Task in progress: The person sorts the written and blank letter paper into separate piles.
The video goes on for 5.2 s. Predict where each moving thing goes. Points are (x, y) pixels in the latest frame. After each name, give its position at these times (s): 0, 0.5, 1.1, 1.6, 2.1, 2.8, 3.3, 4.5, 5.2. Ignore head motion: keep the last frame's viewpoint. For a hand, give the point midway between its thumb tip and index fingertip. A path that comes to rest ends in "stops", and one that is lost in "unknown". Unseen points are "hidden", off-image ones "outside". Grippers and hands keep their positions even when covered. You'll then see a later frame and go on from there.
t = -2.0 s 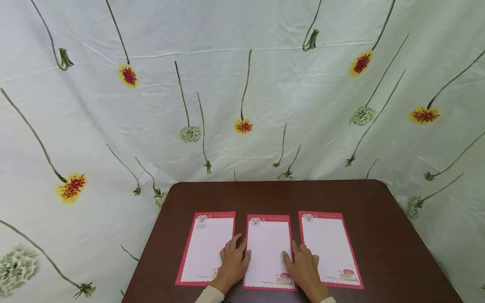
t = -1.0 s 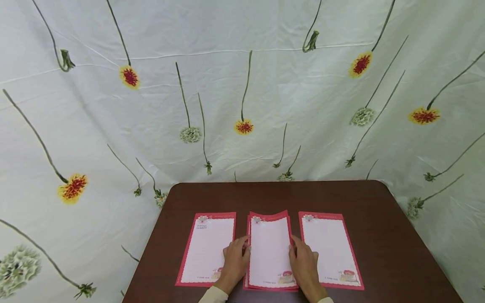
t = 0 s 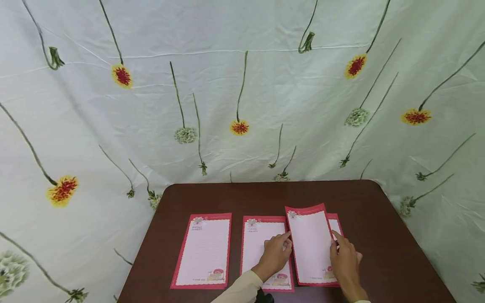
blank pink-bordered letter paper: (312, 245) (323, 247) stops
left hand: (281, 238) (291, 240) (292, 244) (293, 248) (291, 248) (258, 237) (236, 240) stops
right hand: (322, 235) (337, 241) (336, 242) (336, 243) (336, 243) (300, 234) (280, 243) (274, 246) (274, 245)

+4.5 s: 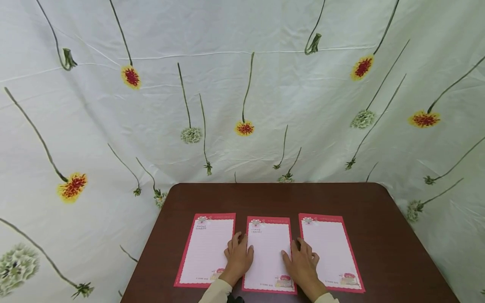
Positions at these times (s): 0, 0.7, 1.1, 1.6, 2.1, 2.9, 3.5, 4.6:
written pink-bordered letter paper: (270, 253) (270, 253) (270, 252) (269, 251) (260, 246) (224, 238) (212, 241) (212, 246)
left hand: (240, 240) (241, 240) (241, 238) (239, 236) (231, 230) (194, 225) (180, 230) (182, 238)
right hand: (278, 247) (277, 246) (278, 244) (279, 243) (269, 236) (236, 229) (223, 232) (222, 238)

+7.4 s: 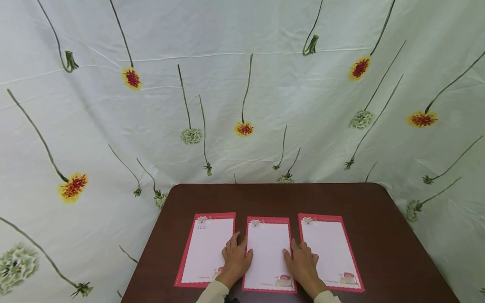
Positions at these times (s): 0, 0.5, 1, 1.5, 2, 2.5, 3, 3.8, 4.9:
blank pink-bordered letter paper: (270, 253) (270, 253) (269, 251) (273, 250) (297, 243) (319, 245) (325, 249) stops
left hand: (240, 243) (240, 242) (240, 240) (243, 235) (264, 230) (284, 231) (292, 238) (295, 242) (296, 245)
right hand: (279, 245) (277, 244) (278, 242) (282, 238) (308, 231) (330, 235) (336, 239) (338, 241) (338, 245)

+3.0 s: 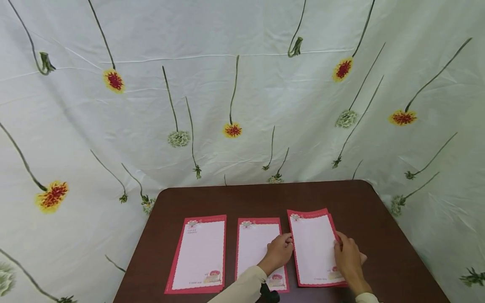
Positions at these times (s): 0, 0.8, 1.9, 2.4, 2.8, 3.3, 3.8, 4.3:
left hand: (283, 237) (286, 242) (287, 244) (272, 237) (243, 236) (231, 243) stops
right hand: (326, 237) (327, 239) (328, 243) (316, 235) (282, 237) (271, 250) (270, 249) (268, 248)

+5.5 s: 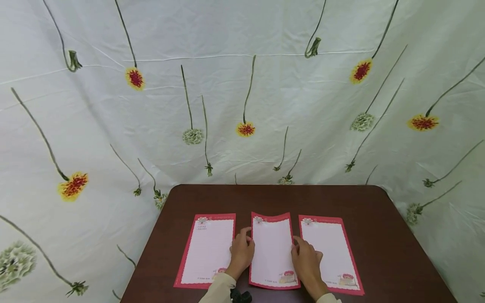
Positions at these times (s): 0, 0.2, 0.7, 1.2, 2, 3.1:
blank pink-bordered letter paper: (273, 250) (279, 247) (297, 241) (319, 245) (327, 252) (327, 252)
left hand: (243, 233) (248, 230) (265, 229) (287, 234) (294, 240) (295, 243)
right hand: (283, 240) (288, 238) (308, 232) (331, 237) (339, 243) (338, 249)

